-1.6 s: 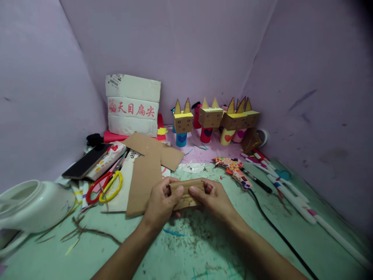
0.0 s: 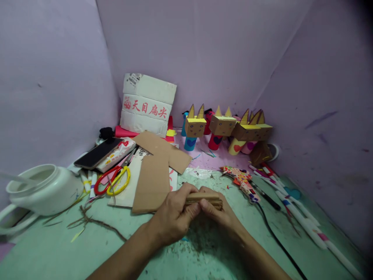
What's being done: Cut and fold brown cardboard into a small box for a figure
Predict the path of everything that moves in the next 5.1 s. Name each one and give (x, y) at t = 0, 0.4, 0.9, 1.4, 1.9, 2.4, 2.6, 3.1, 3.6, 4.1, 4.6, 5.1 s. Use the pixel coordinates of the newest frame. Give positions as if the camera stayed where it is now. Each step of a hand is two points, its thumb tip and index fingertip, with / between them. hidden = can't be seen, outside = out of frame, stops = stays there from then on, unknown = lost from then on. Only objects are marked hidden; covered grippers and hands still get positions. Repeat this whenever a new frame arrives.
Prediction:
creased brown cardboard piece with red-printed white back: (203, 201) (204, 203) (221, 196) (207, 201) (217, 172) (203, 166) (211, 168) (211, 168) (211, 168) (207, 165) (198, 193) (197, 208)
flat brown cardboard sheet with plain white back: (152, 183) (152, 183) (152, 183) (152, 183) (158, 179) (146, 172) (141, 162) (170, 181) (182, 183) (163, 166) (182, 177) (200, 191)
left hand: (202, 204)/(202, 201) (199, 208)/(201, 207) (200, 196)/(195, 188) (190, 194)/(191, 202) (163, 175)/(150, 163) (156, 175)/(145, 161) (135, 159)/(141, 147) (158, 176)/(171, 175) (170, 180)/(172, 173) (150, 170)/(152, 164) (180, 185)/(182, 181) (194, 221)/(195, 192)
right hand: (201, 201)/(202, 205) (200, 202)/(200, 212) (196, 198)/(192, 192) (189, 211)/(200, 218) (212, 173)/(209, 173) (206, 163)/(202, 170) (221, 163)/(216, 164) (182, 192)/(182, 186) (192, 188)/(189, 184) (219, 169)/(221, 170) (205, 180)/(204, 179) (206, 179)/(211, 182)

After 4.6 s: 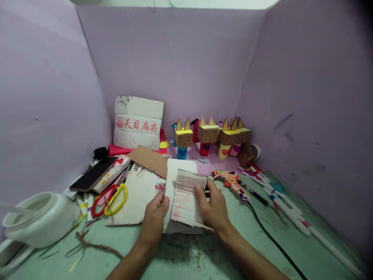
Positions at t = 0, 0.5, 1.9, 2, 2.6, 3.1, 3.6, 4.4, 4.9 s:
creased brown cardboard piece with red-printed white back: (190, 200) (189, 214) (185, 192) (186, 192) (185, 194) (192, 197) (192, 198) (191, 199) (188, 198)
flat brown cardboard sheet with plain white back: (175, 187) (192, 198) (183, 195) (183, 195) (183, 196) (188, 199) (186, 199) stops
left hand: (174, 194)/(176, 191) (189, 228)/(188, 200) (189, 210)/(180, 197) (190, 209)/(180, 197) (187, 213)/(179, 193) (190, 216)/(182, 196) (190, 217)/(181, 197) (188, 218)/(182, 197) (188, 220)/(179, 197)

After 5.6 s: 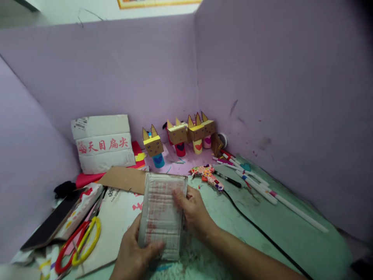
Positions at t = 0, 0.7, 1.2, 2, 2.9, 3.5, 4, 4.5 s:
creased brown cardboard piece with red-printed white back: (165, 215) (164, 213) (163, 218) (163, 215) (187, 201) (192, 192) stops
flat brown cardboard sheet with plain white back: (163, 217) (161, 214) (160, 219) (158, 221) (134, 187) (167, 244) (179, 231) (183, 231)
scissors with red and yellow handles: (82, 239) (82, 239) (82, 239) (82, 239) (82, 239) (82, 239) (88, 228) (51, 236)
right hand: (172, 187)/(164, 187) (172, 188)/(161, 187) (173, 187)/(163, 189) (162, 214)/(162, 209) (178, 206)/(180, 201) (154, 247)/(160, 229) (168, 220)/(165, 213) (173, 220)/(169, 214)

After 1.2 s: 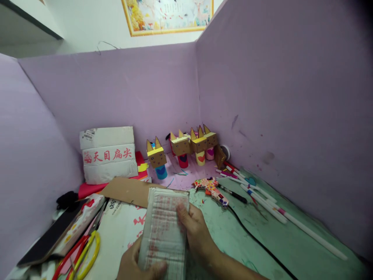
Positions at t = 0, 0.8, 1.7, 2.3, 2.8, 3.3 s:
creased brown cardboard piece with red-printed white back: (166, 233) (165, 230) (191, 215) (195, 205) stops
flat brown cardboard sheet with plain white back: (163, 234) (161, 236) (137, 199) (170, 263) (182, 249) (186, 248)
scissors with red and yellow handles: (82, 250) (82, 250) (82, 250) (82, 250) (88, 241) (52, 249)
right hand: (177, 200)/(166, 202) (165, 229)/(165, 222) (182, 220)/(183, 215) (156, 265)/(163, 245) (171, 235)/(168, 228) (176, 236)/(172, 229)

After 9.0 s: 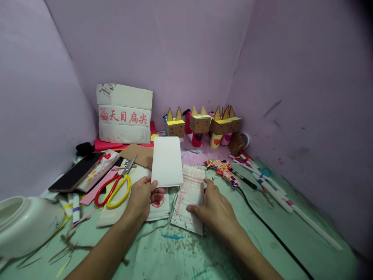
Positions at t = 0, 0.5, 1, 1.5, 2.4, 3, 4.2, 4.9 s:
creased brown cardboard piece with red-printed white back: (189, 199) (220, 169) (191, 174) (185, 176) (194, 186) (193, 188) (197, 148) (198, 180)
flat brown cardboard sheet with plain white back: (167, 162) (173, 165) (175, 178) (171, 183) (180, 187) (178, 185) (177, 148) (179, 177)
left hand: (157, 182)/(155, 179) (163, 184)/(163, 180) (178, 192)/(177, 187) (186, 197)/(184, 191) (193, 206)/(188, 200) (192, 212)/(182, 202) unknown
right hand: (191, 205)/(203, 181) (224, 174)/(224, 178) (196, 172)/(205, 165) (190, 181)/(192, 168) (194, 174)/(191, 171) (195, 175)/(191, 173) (198, 137)/(196, 135) (203, 183)/(194, 176)

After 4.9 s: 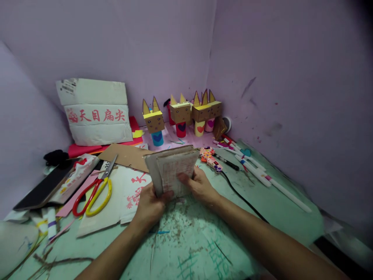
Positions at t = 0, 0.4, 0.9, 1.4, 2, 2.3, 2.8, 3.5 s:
creased brown cardboard piece with red-printed white back: (177, 173) (157, 170) (154, 170) (156, 171) (162, 175) (165, 178) (166, 175) (164, 179)
flat brown cardboard sheet with plain white back: (157, 173) (149, 180) (149, 181) (150, 182) (152, 184) (155, 185) (150, 182) (149, 179)
left hand: (175, 194)/(173, 188) (158, 186)/(158, 171) (163, 188)/(158, 171) (164, 190)/(160, 171) (168, 194)/(163, 175) (169, 195)/(165, 176) (167, 190)/(165, 178) (171, 195)/(163, 179)
right hand: (179, 175)/(174, 169) (177, 169)/(173, 187) (168, 192)/(177, 197) (166, 196)/(174, 198) (169, 179)/(168, 194) (171, 183)/(170, 193) (169, 181)/(163, 194) (168, 186)/(167, 195)

